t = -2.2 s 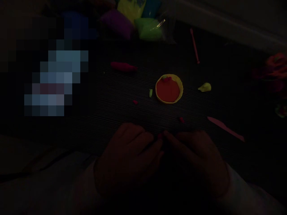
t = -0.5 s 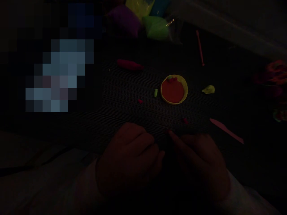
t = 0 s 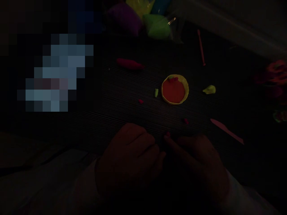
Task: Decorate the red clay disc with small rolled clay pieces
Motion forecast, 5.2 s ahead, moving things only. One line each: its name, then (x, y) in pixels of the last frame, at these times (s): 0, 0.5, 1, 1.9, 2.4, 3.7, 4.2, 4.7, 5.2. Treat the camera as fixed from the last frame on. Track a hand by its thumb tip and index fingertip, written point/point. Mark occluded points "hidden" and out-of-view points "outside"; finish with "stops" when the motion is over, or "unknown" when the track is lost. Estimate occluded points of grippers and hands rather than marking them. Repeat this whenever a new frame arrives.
small magenta clay piece: (168, 134) (173, 131) (173, 132) (169, 134) (201, 148) (201, 117) (188, 119) stops
left hand: (162, 152)/(157, 155) (163, 153)/(157, 155) (162, 153)/(156, 156) (162, 153)/(159, 153) (173, 148)/(182, 144) (186, 126)/(182, 120) stops
right hand: (174, 152)/(164, 140) (181, 146)/(177, 133) (178, 142)/(177, 130) (170, 141)/(172, 131) (200, 151)/(202, 146) (201, 121)/(198, 116) (194, 122)/(189, 118) stops

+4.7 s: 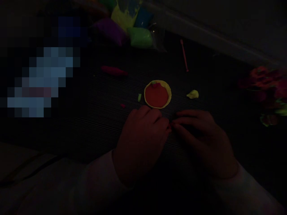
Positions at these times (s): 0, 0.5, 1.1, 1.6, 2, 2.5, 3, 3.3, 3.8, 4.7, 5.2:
left hand: (170, 128)/(166, 126) (170, 130)/(167, 125) (172, 128)/(171, 125) (167, 127)/(167, 120) (169, 125)/(168, 122) (170, 128)/(170, 121) (169, 125)/(169, 123) (169, 126)/(169, 122) (169, 125)/(168, 122) (162, 129)/(166, 124) (151, 131)/(156, 129)
right hand: (175, 127)/(173, 123) (176, 129)/(174, 122) (180, 127)/(176, 119) (177, 127)/(174, 122) (175, 130)/(174, 121) (177, 129)/(175, 124) (176, 130)/(174, 123) (176, 128)/(174, 124) (175, 127)/(172, 123) (186, 128)/(185, 117) (193, 97)/(191, 94)

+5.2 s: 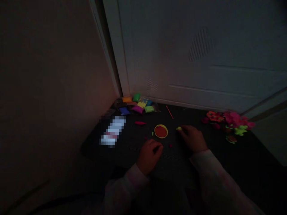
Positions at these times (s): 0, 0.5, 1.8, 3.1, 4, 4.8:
yellow clay lump: (179, 128) (174, 187) (165, 183) (134, 133) (136, 133) (136, 134)
tiny yellow clay bit: hidden hidden hidden (178, 158) (171, 160) (172, 156)
left hand: (162, 147)/(165, 147) (175, 205)/(180, 187) (173, 200)/(167, 184) (140, 136)/(139, 133) (136, 144)/(136, 137) (161, 157)/(163, 155)
right hand: (179, 131)/(179, 129) (178, 201)/(173, 191) (174, 205)/(166, 197) (176, 161)/(175, 156) (171, 160)/(171, 157) (174, 157)/(169, 152)

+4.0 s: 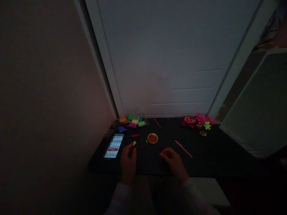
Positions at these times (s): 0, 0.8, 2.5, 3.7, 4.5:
left hand: (135, 149)/(134, 144) (154, 155)/(156, 154) (158, 160)/(161, 155) (136, 146)/(137, 146) (147, 143)/(146, 142)

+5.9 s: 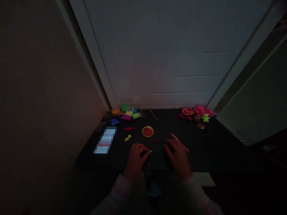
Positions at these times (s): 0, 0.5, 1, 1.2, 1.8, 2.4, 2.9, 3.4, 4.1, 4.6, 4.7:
short green clay roll: (150, 151) (150, 152) (149, 151) (149, 151) hidden hidden (143, 148) (140, 142) (136, 134) stops
pink plastic clay knife: (180, 142) (179, 139) (156, 152) (155, 153) (155, 154) (153, 152) (173, 136) (174, 139) stops
left hand: (149, 152)/(149, 151) (149, 153)/(150, 152) (149, 152)/(149, 152) (149, 152)/(149, 152) (149, 153)/(150, 152) (148, 153)/(149, 153) (143, 150)/(143, 149) (135, 132)/(137, 133) (149, 147)/(151, 149) stops
right hand: (165, 146)/(164, 142) (177, 139)/(178, 136) (157, 156)/(154, 154) (157, 157)/(154, 155) (156, 158)/(155, 157) (155, 155)/(155, 158) (173, 143)/(169, 137) (175, 142)/(173, 139) stops

